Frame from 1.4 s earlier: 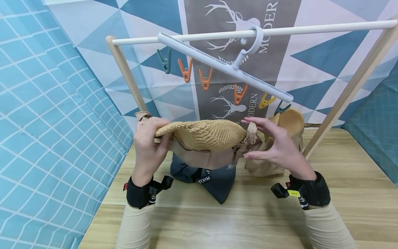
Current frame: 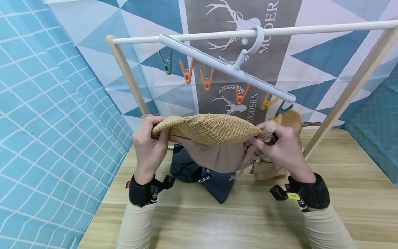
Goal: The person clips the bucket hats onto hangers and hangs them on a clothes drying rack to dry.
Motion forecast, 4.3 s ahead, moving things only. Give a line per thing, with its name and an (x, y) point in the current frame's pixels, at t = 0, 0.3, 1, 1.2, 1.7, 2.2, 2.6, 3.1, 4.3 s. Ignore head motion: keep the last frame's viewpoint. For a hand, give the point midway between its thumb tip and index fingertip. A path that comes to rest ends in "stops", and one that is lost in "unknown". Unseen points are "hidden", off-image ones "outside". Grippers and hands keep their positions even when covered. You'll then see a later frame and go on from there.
straw bucket hat with pinkish-beige brim: (210, 140) (204, 139) (214, 150) (215, 147) (217, 146) (218, 149) (220, 149) (217, 149) (195, 136)
left hand: (164, 120) (163, 120) (185, 129) (180, 126) (177, 126) (175, 125) (178, 125) (183, 126) (154, 117)
right hand: (254, 142) (246, 135) (231, 153) (240, 148) (247, 140) (256, 133) (256, 132) (246, 137) (298, 100)

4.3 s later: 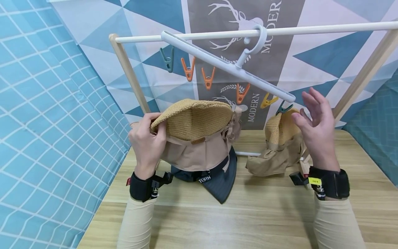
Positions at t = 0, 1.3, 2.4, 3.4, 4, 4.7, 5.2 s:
straw bucket hat with khaki brim: (281, 143) (280, 148) (276, 173) (248, 174) (249, 166) (254, 164) (255, 161)
pale blue hanger with colored clips: (237, 71) (240, 74) (244, 77) (234, 75) (228, 71) stops
left hand: (156, 116) (163, 117) (163, 117) (168, 121) (170, 122) stops
right hand: (299, 100) (308, 101) (304, 119) (272, 129) (262, 126) (269, 120) (274, 115)

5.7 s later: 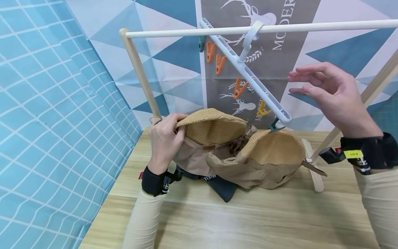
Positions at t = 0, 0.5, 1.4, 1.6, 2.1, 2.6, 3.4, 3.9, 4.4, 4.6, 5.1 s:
straw bucket hat with pinkish-beige brim: (208, 138) (207, 138) (208, 138) (208, 138) (207, 139) (207, 139) (211, 138) (220, 133) (225, 132) stops
pale blue hanger with colored clips: (241, 67) (241, 67) (241, 67) (241, 67) (240, 66) (238, 66) (235, 65) (235, 64) (233, 64) (233, 65) (227, 65)
left hand: (180, 118) (181, 118) (181, 118) (180, 118) (180, 119) (182, 119) (193, 109) (203, 105) (209, 106) stops
right hand: (298, 80) (282, 77) (248, 81) (240, 85) (234, 86) (233, 88) (232, 90) (231, 89) (229, 86) (227, 85) (242, 105)

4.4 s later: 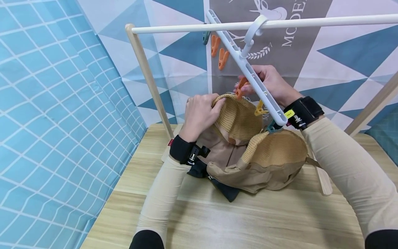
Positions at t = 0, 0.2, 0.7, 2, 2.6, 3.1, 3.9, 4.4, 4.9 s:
straw bucket hat with pinkish-beige brim: (231, 130) (231, 130) (232, 129) (239, 121) (241, 121) (239, 121) (237, 123) stops
pale blue hanger with colored clips: (242, 61) (241, 61) (235, 61) stops
left hand: (215, 103) (216, 104) (215, 106) (221, 108) (225, 103) (220, 106) (222, 109) (226, 105) (229, 102)
right hand: (236, 84) (235, 82) (249, 103) (264, 100) (262, 99) (257, 99) (241, 77) (234, 84) (235, 85)

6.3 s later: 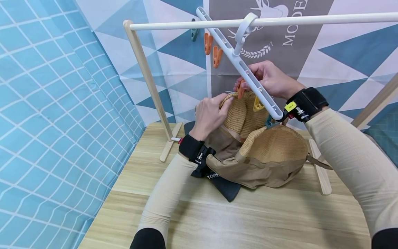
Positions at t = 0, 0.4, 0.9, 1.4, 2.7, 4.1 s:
right hand: (236, 84) (235, 83) (237, 83) (264, 77) (297, 85) (277, 110)

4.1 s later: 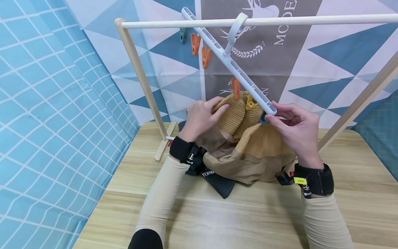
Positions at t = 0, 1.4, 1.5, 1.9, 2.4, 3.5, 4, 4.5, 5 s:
straw bucket hat with pinkish-beige brim: (230, 124) (225, 125) (225, 125) (227, 123) (225, 121) (225, 123) (231, 127) (247, 132) (260, 137)
straw bucket hat with khaki brim: (260, 154) (260, 151) (261, 150) (263, 147) (269, 139) (259, 123) (270, 124) (287, 129) (304, 133)
pale blue hanger with colored clips: (226, 58) (225, 60) (225, 60) (221, 64) (218, 64) (208, 65) (222, 65) (242, 66) (261, 66)
left hand: (223, 103) (193, 120) (193, 120) (193, 121) (192, 122) (200, 133) (203, 133) (208, 137) (207, 137)
right hand: (269, 109) (272, 107) (273, 105) (282, 95) (285, 85) (277, 66) (293, 68) (317, 69) (345, 68)

